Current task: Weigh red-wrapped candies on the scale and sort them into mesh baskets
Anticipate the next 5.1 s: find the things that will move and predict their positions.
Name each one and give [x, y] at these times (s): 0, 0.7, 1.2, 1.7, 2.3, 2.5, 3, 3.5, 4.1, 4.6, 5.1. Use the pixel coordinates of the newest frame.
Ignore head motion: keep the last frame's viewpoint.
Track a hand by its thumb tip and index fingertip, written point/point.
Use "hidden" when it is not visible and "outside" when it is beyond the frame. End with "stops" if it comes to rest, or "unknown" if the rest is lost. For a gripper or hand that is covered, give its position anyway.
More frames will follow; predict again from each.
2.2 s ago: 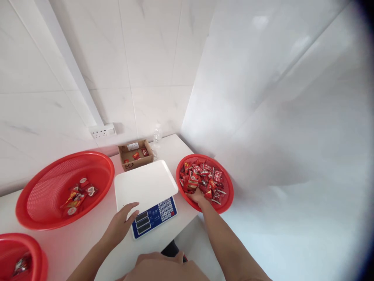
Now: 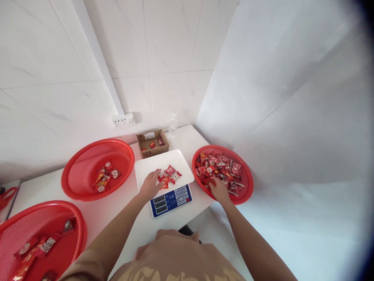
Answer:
dark red wrapped candy: hidden hidden hidden [219, 178] [188, 192] [171, 213] [174, 200] [166, 192] stops
small orange-red wrapped candy: [164, 184] [164, 184] [164, 184] [164, 184] [164, 184] [164, 184] [164, 184] [164, 184] [164, 184] [164, 184] [152, 184]
left hand: [162, 181]/[161, 170] [158, 205]/[159, 198] [159, 205]/[160, 199] [156, 206]/[159, 200] [172, 206]/[172, 198] [177, 211]/[176, 211] [169, 206]/[164, 201] [162, 214]/[165, 202] [170, 198]/[173, 187] [152, 183]/[154, 175] [154, 186]/[156, 182]
right hand: [211, 183]/[209, 177] [214, 190]/[212, 188] [217, 187]/[218, 178] [218, 185]/[218, 172] [196, 190]/[191, 189] [175, 207]/[176, 210] [175, 192]/[176, 193] [202, 190]/[204, 181] [209, 195]/[210, 187] stops

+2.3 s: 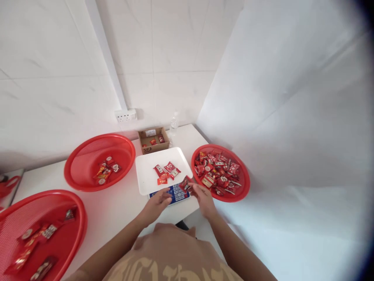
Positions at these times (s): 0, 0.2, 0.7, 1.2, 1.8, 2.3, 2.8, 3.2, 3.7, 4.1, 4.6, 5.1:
dark red wrapped candy: [186, 183] [170, 201] [173, 191] [165, 183] stops
small orange-red wrapped candy: [162, 180] [162, 180] [162, 180] [162, 180] [162, 180] [162, 180] [152, 177] [152, 195] [167, 210] [173, 219] hidden hidden
left hand: [170, 199]/[170, 192] [175, 204]/[173, 205] [166, 200]/[163, 195] [159, 208]/[163, 197] [168, 193]/[171, 183] [151, 178]/[153, 171] [153, 180]/[155, 177] [159, 194]/[158, 196] [169, 209]/[169, 206] [172, 225]/[177, 207] [167, 214]/[168, 205] [157, 202]/[158, 192]
right hand: [194, 186]/[188, 185] [173, 200]/[173, 204] [174, 187]/[174, 188] [200, 187]/[202, 178] [206, 192]/[207, 184] [206, 192]/[208, 185] [206, 192]/[207, 185] [206, 192]/[207, 185] [179, 203]/[177, 206] [169, 219]/[174, 228] [217, 179]/[210, 177] [211, 194]/[209, 193]

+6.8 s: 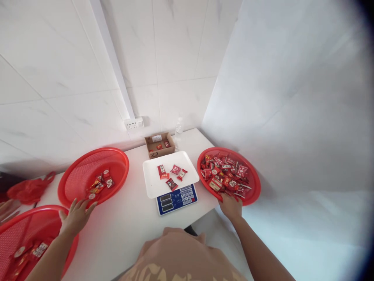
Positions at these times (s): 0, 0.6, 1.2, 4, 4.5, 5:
left hand: [93, 202]/[91, 199] [114, 194]/[112, 191] [143, 191]/[142, 182] [163, 195]/[164, 192] [162, 198]/[164, 195] [164, 199]/[165, 196]
right hand: [221, 199]/[219, 197] [221, 199]/[219, 197] [217, 187]/[217, 184] [221, 176]/[225, 172] unknown

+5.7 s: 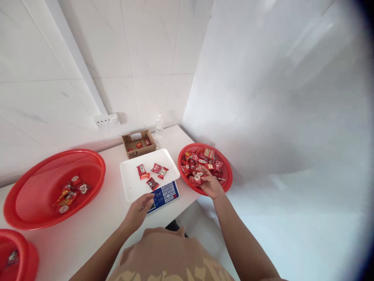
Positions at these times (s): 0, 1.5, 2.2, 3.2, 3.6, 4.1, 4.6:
large red snack packet: [198, 177] [159, 202] [160, 197] [193, 176] [199, 172] stops
left hand: [153, 199]/[155, 196] [158, 200]/[154, 210] [157, 196]/[157, 210] [110, 202]/[113, 204] [88, 208]/[86, 212] [48, 223]/[48, 230] [62, 220]/[46, 227]
right hand: [201, 178]/[202, 168] [160, 191]/[168, 199] [164, 186]/[169, 197] unknown

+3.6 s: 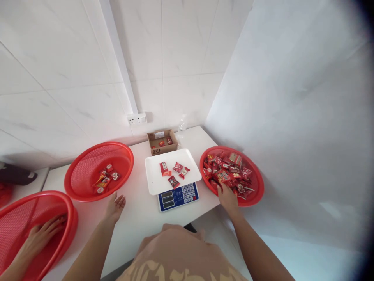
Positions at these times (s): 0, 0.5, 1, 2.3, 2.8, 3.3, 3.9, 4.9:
red mesh basket: [99, 171] [99, 171] [102, 174] hidden [53, 222] stops
red mesh basket: [35, 236] [35, 236] [35, 236] [35, 236] hidden hidden [104, 167] [104, 167]
dark red wrapped candy: [174, 182] [174, 182] [174, 182] [174, 182] [174, 182] [174, 182] [173, 182] [129, 161]
left hand: [118, 193]/[117, 196] [90, 200]/[90, 205] [99, 199]/[89, 202] unknown

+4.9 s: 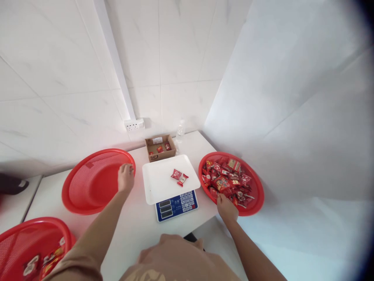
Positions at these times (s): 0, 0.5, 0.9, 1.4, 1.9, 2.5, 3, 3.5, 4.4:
handful of red-wrapped candies: [179, 177] [179, 177] [177, 176] [99, 188] stops
dark red wrapped candy: [126, 169] [111, 172] stops
handful of red-wrapped candies: hidden hidden hidden hidden hidden hidden [220, 192] [229, 190] [185, 184]
left hand: [132, 170]/[134, 166] [172, 179]/[172, 168] [176, 182]/[182, 179] [130, 181]/[123, 173] [120, 188]/[117, 183] [160, 198]/[162, 192] [156, 201]/[157, 196] [159, 202]/[162, 198] [177, 181]/[176, 176]
right hand: [219, 196]/[217, 197] [219, 196]/[217, 197] [219, 195]/[218, 196] [219, 196]/[217, 195] [213, 195]/[221, 187] [214, 195]/[223, 189] [213, 192]/[217, 189] [228, 188]/[230, 185] [189, 185]/[190, 181]

